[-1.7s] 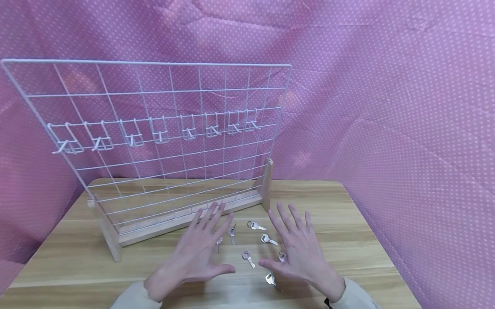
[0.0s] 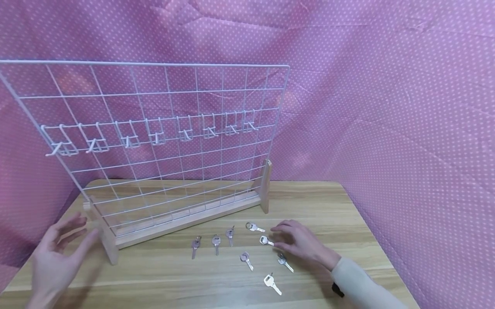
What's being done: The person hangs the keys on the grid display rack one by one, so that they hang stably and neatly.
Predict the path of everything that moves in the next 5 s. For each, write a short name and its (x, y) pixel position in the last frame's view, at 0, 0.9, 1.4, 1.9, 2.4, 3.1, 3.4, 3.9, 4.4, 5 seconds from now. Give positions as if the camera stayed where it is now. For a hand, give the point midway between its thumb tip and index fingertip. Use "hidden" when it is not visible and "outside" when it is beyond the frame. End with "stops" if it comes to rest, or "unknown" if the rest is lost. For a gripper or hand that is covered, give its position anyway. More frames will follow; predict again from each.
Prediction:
silver key with ring: (266, 241) (265, 242) (264, 244) (265, 237) (259, 214) (262, 171) (258, 151) (256, 143) (252, 141) (251, 141)
left hand: (86, 227) (92, 209) stops
right hand: (270, 237) (262, 241) (262, 240) (264, 231) (261, 209) (262, 162) (261, 144) (257, 133) (254, 139) (256, 189)

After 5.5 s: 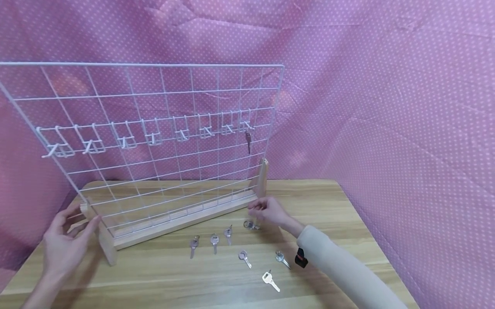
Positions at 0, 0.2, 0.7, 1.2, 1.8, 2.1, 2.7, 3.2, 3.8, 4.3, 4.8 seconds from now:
silver key with ring: (252, 226) (252, 226) (252, 226) (247, 225) (245, 225) (245, 225) (250, 222) (252, 202) (240, 171) (231, 146) (230, 145)
right hand: (246, 211) (246, 215) (245, 222) (243, 225) (240, 226) (241, 226) (246, 218) (251, 199) (241, 163) (236, 139) (233, 137)

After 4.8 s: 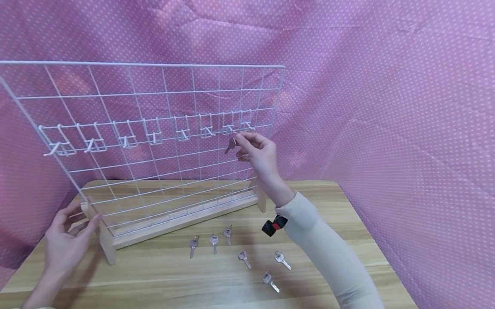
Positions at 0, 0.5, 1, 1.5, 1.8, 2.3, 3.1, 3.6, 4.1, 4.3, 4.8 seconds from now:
silver key with ring: (282, 260) (282, 260) (282, 260) (282, 260) (283, 261) (282, 261) (268, 231) (245, 201) (219, 176) (215, 164) (211, 148)
right hand: (234, 137) (248, 168) (270, 205) (275, 242) (276, 252) (275, 255) (264, 226) (243, 194) (220, 167) (217, 155) (215, 139)

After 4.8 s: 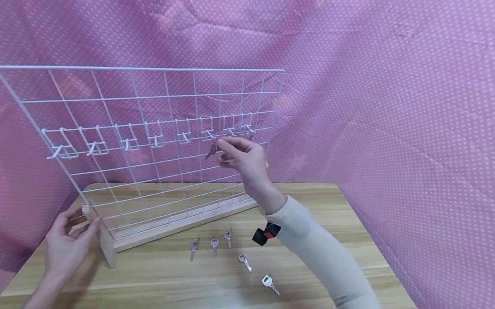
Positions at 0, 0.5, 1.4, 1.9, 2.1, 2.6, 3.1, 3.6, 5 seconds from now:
silver key with ring: (270, 284) (270, 284) (270, 284) (270, 284) (270, 284) (269, 283) (270, 284) (266, 274) (217, 200)
right hand: (216, 142) (212, 141) (247, 205) (265, 248) (267, 260) (266, 273) (265, 276) (262, 266) (216, 190)

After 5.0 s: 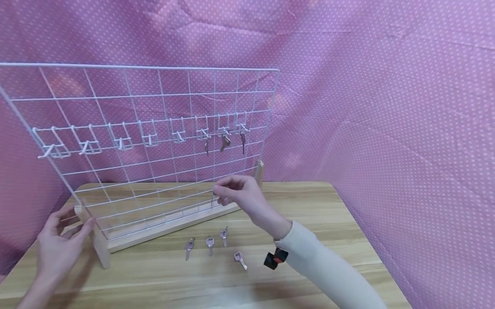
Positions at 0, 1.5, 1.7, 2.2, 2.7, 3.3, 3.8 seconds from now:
silver key with ring: (213, 199) (183, 152) stops
right hand: (211, 189) (183, 142) (185, 147) (214, 170) (227, 215) (234, 248) (236, 258)

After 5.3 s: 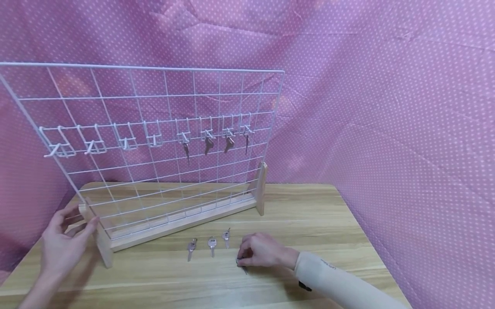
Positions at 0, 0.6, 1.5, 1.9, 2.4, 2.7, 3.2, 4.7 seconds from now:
silver key with ring: (241, 263) (240, 264) (240, 264) (241, 265) (234, 239) (221, 220) (197, 194) (158, 152)
right hand: (235, 262) (235, 262) (236, 259) (237, 257) (233, 236) (224, 218) (195, 189) (169, 178)

